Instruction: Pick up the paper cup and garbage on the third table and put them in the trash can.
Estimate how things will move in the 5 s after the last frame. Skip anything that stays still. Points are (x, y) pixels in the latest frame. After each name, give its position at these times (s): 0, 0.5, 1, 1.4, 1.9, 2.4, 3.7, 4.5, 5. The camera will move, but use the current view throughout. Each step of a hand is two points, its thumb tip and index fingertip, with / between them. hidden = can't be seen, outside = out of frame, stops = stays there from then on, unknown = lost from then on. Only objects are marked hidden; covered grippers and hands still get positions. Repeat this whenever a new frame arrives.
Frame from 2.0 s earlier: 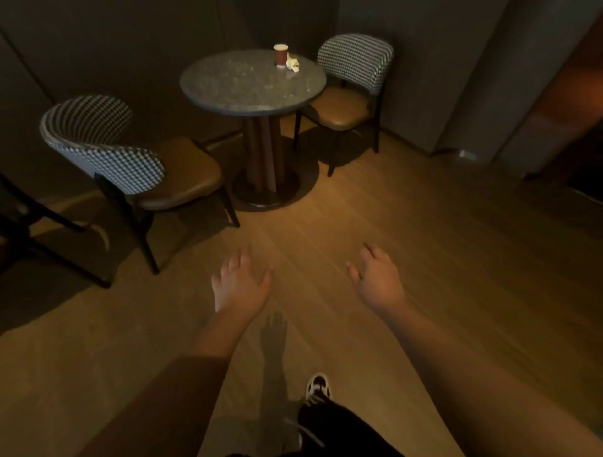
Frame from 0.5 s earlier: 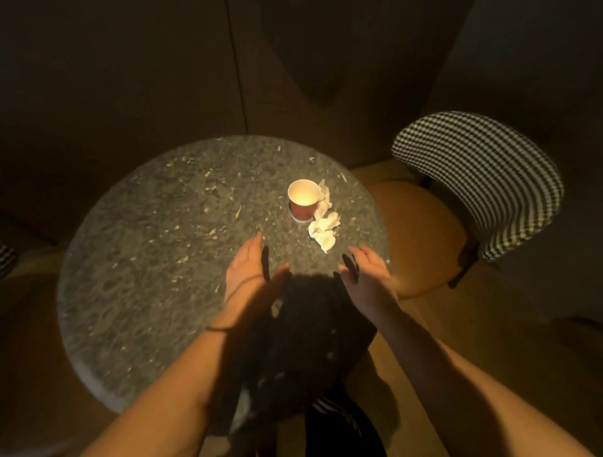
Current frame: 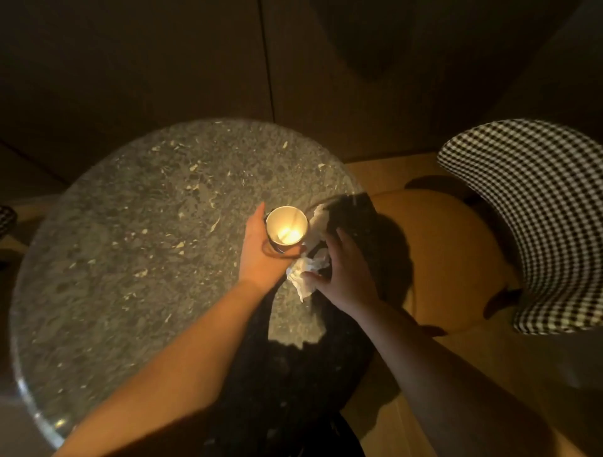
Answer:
red paper cup: (286, 229) (235, 238) (133, 303) outside outside outside hidden hidden hidden
large crumpled white tissue: (307, 267) (298, 268) (242, 272) (76, 398) outside outside hidden hidden hidden
left hand: (310, 247)/(263, 205) (254, 252)/(223, 226) (159, 312)/(111, 296) outside outside unknown
right hand: (302, 272)/(324, 230) (281, 278)/(295, 221) (242, 281)/(237, 266) (64, 415)/(49, 398) outside outside unknown

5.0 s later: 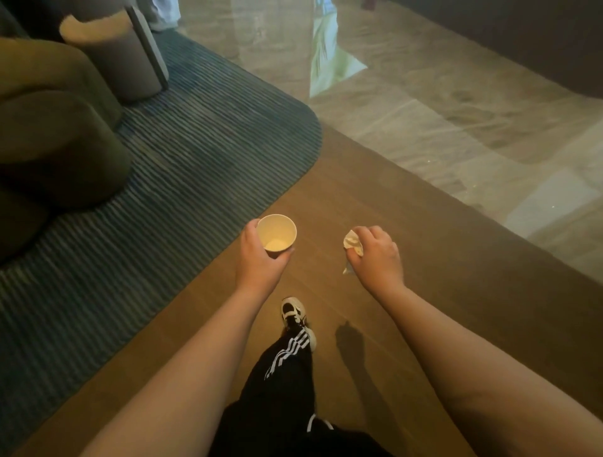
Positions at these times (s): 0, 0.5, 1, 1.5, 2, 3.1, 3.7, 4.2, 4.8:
red paper cup: (276, 234) (278, 97) (298, 28) outside outside outside outside outside outside
large crumpled white tissue: (352, 243) (334, 104) (342, 37) outside outside outside outside outside outside
left hand: (293, 247)/(261, 219) (290, 109)/(268, 90) (308, 38)/(288, 25) outside outside outside outside outside outside
right hand: (351, 246)/(354, 230) (332, 105)/(335, 97) (341, 37)/(343, 36) outside outside outside outside outside outside

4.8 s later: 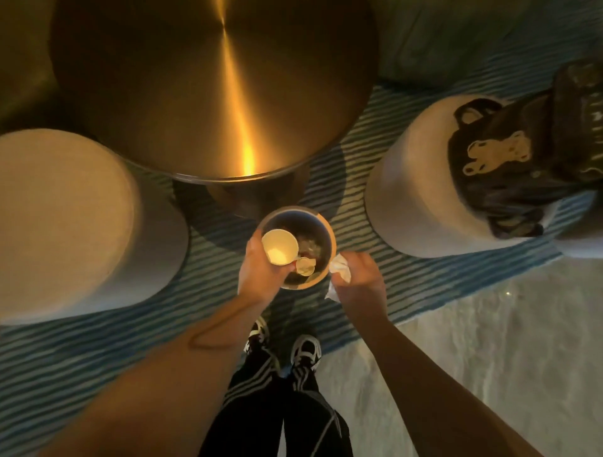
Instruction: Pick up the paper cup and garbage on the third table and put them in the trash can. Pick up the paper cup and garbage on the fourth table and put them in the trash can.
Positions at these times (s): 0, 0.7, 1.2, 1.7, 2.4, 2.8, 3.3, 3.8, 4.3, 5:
red paper cup: (280, 247) (261, 247) hidden hidden hidden hidden hidden hidden hidden hidden
large crumpled white tissue: (338, 271) (279, 253) hidden hidden hidden hidden hidden hidden hidden hidden
left hand: (297, 266)/(265, 228) (241, 263)/(215, 244) (108, 315)/(62, 293) outside outside outside outside outside outside outside
right hand: (335, 272)/(340, 255) (294, 254)/(313, 231) (227, 272)/(236, 231) outside outside outside outside outside outside outside

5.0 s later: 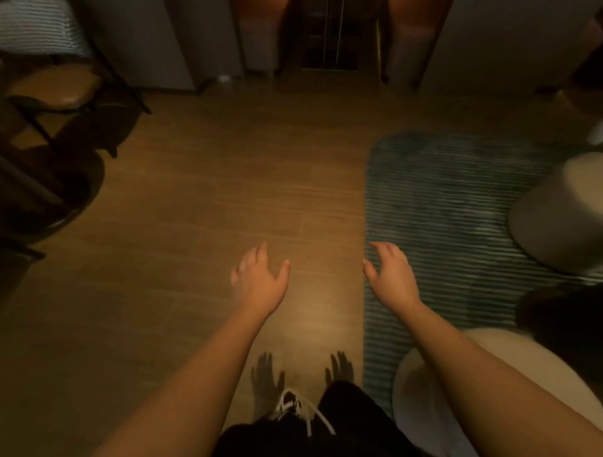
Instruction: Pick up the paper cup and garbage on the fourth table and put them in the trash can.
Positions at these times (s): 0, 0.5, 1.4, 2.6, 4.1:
left hand: (285, 258)/(263, 240) (295, 112)/(281, 108) outside outside outside
right hand: (364, 261)/(371, 245) (349, 116)/(355, 112) outside outside outside

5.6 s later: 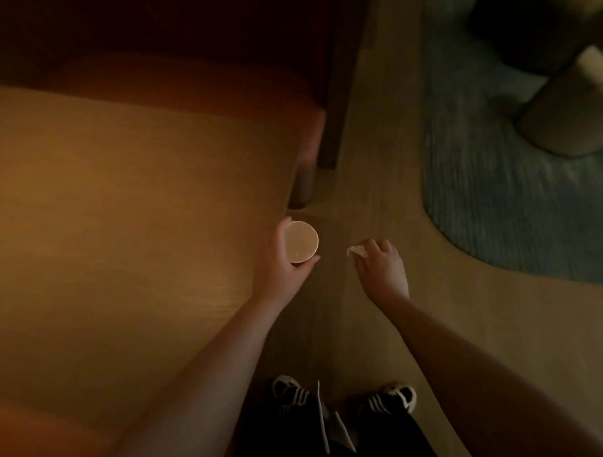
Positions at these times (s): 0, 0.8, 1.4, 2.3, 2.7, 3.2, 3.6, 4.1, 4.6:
red paper cup: (300, 242) outside outside outside outside outside outside outside outside
small crumpled white tissue: (357, 252) outside outside outside outside outside outside outside outside
left hand: (319, 258)/(290, 220) outside outside outside outside outside outside outside outside
right hand: (356, 254)/(360, 246) outside outside outside outside outside outside outside outside

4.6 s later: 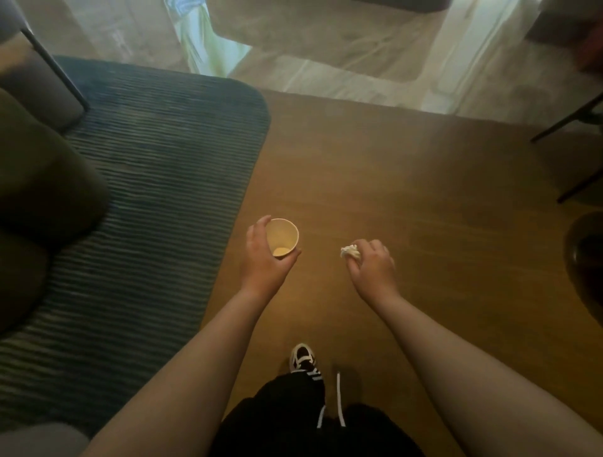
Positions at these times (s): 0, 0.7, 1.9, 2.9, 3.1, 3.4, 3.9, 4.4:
red paper cup: (281, 237) (301, 66) outside outside outside outside outside outside
small crumpled white tissue: (350, 252) (350, 72) outside outside outside outside outside outside
left hand: (299, 247)/(270, 215) (315, 70)/(291, 54) outside outside outside outside outside outside
right hand: (347, 253)/(353, 248) (349, 71)/(351, 72) outside outside outside outside outside outside

